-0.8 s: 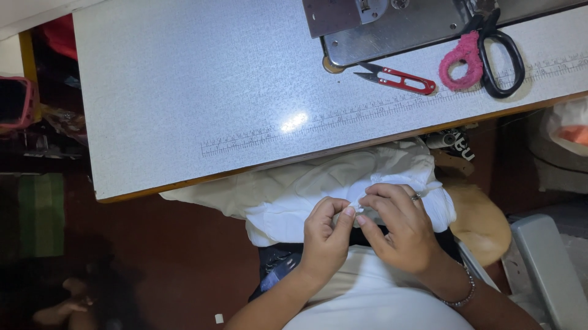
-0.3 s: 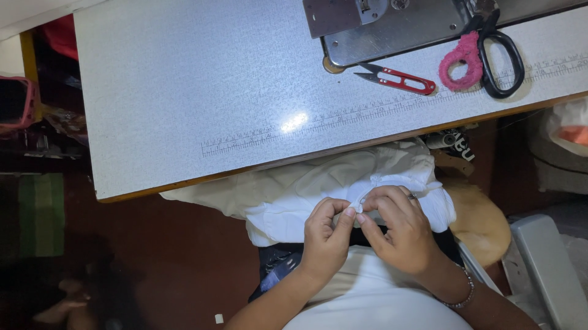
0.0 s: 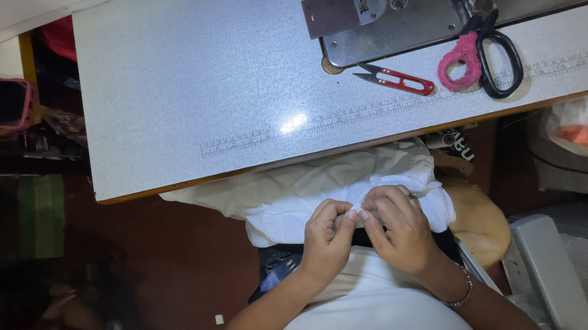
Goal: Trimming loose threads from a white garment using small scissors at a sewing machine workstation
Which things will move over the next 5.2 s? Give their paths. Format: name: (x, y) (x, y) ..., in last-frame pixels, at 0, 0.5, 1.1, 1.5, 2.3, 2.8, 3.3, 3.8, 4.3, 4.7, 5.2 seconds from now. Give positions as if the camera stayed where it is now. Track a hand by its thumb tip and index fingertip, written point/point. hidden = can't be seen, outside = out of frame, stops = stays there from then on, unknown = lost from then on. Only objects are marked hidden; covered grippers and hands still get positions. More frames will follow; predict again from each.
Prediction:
white garment: (340, 191) (340, 190) (339, 189) (340, 190) (340, 189) (338, 188) (343, 193) (362, 208) (368, 200) (366, 203) (353, 199)
right hand: (367, 210)/(366, 209) (367, 212)/(363, 201) (368, 215)/(355, 203) (368, 215)/(368, 220) (366, 216)/(367, 220) (363, 211)/(365, 215) (366, 212)/(366, 213) (533, 31)/(533, 3) outside outside (489, 122)/(473, 120)

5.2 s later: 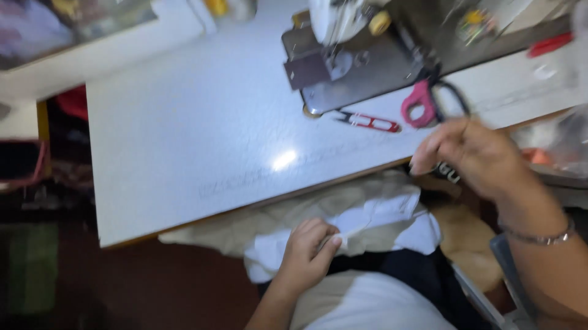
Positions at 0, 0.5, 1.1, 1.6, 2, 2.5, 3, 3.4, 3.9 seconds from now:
white garment: (340, 225) (329, 213) (327, 214) stops
small sewing pin: hidden (357, 235) (354, 237) (349, 237) (351, 237) (357, 240) (360, 246) (360, 249) (352, 237)
left hand: (338, 237)/(336, 241) (339, 239)/(339, 243) (340, 241)/(337, 246) (338, 239)/(334, 244) (342, 242)/(336, 244) (336, 244)/(338, 245) (340, 248)/(349, 250) (345, 250)/(353, 252) (327, 248)/(334, 230)
right hand: (443, 149)/(432, 148) (367, 238)/(359, 241) (365, 246)/(358, 240) (362, 242)/(355, 240) (362, 239)/(357, 237) (366, 238)/(363, 240) (368, 240)/(362, 245) (367, 242)/(363, 247) (368, 247)/(358, 231)

